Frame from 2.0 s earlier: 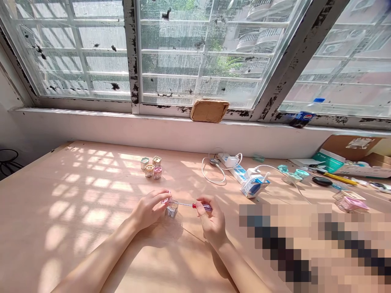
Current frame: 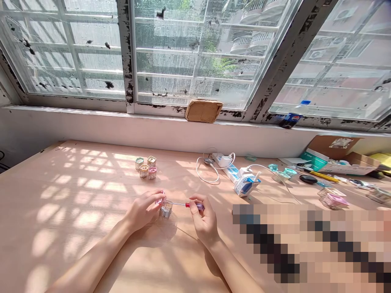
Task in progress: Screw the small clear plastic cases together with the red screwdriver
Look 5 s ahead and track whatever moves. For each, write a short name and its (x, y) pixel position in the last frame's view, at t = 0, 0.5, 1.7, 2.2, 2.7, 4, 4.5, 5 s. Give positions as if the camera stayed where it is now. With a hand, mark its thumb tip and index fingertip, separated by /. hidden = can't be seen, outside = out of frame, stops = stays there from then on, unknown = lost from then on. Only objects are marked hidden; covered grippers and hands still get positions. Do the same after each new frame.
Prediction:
red-handled screwdriver: (188, 205) (188, 205) (188, 206) (187, 206) (188, 206) (192, 204) (185, 197) (180, 204)
pink plastic case lid: (161, 200) (160, 201) (161, 201) (161, 201) (161, 201) (160, 201) (161, 201) (164, 208)
right hand: (191, 202)/(189, 199) (190, 201)/(189, 200) (190, 203)/(189, 200) (190, 203)/(189, 199) (192, 202)/(190, 198) (196, 198)/(194, 197) (186, 197)/(184, 192) (176, 209)/(174, 199)

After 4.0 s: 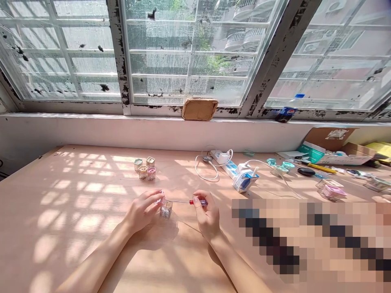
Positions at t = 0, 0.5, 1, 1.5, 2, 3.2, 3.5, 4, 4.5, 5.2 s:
red-handled screwdriver: (192, 202) (185, 196) (180, 203) (177, 199) (176, 199) hidden hidden (173, 201) stops
pink plastic case lid: (160, 201) (161, 200) (163, 207) (166, 209) (168, 209) (163, 204) (162, 213) (163, 215) stops
left hand: (158, 202)/(164, 196) (157, 202)/(162, 195) (162, 209)/(168, 203) (163, 211)/(170, 207) (164, 213)/(171, 206) (163, 210)/(160, 200) (160, 204)/(166, 201) (160, 210)/(167, 212) (159, 212)/(165, 217) (159, 214)/(163, 219)
right hand: (195, 197)/(193, 196) (186, 196)/(183, 191) (175, 208)/(173, 198) (172, 212)/(171, 205) (173, 214)/(172, 209) (169, 205)/(162, 196) (166, 211)/(157, 205) (169, 214)/(157, 209) (169, 216)/(158, 214) (167, 218)/(158, 212)

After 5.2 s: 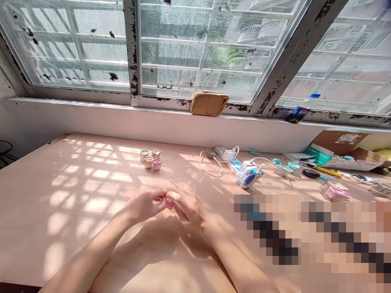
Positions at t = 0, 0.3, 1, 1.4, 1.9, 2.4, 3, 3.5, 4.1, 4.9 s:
left hand: (166, 200)/(170, 206) (164, 201)/(168, 207) (169, 199)/(175, 197) (172, 197)/(172, 197) (173, 202)/(169, 198) (175, 207)/(169, 198) (174, 209)/(168, 202) (172, 206)/(175, 200) (170, 203)/(171, 204) (173, 211)/(173, 203)
right hand: (173, 205)/(165, 199) (173, 204)/(164, 204) (180, 203)/(167, 199) (178, 202)/(176, 193) (171, 208)/(168, 209) (170, 211)/(166, 209) (168, 211)/(165, 210) (170, 206)/(168, 204) stops

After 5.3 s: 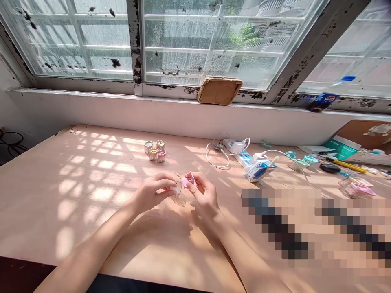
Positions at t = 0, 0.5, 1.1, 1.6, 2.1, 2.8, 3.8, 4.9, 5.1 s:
clear plastic case body: (177, 190) (175, 190) (176, 191) (175, 193) (174, 193) (169, 179) (170, 173) (166, 165) (166, 165)
pink plastic case lid: (188, 180) (191, 176) (193, 175) (177, 187) (176, 189) (171, 173) (170, 168) (166, 161) (166, 161)
left hand: (175, 191)/(178, 188) (175, 187)/(179, 187) (177, 196)/(180, 185) (178, 196)/(182, 189) (177, 197)/(177, 189) (163, 178)/(160, 172) (173, 188)/(176, 188) (170, 188)/(158, 193) (171, 189)/(158, 194)
right hand: (185, 182)/(184, 178) (188, 175)/(191, 169) (189, 176)/(190, 168) (178, 188)/(174, 179) (171, 188)/(168, 182) (192, 175)/(189, 171) (188, 181)/(187, 178) (190, 179)/(188, 181) (190, 179)/(187, 182)

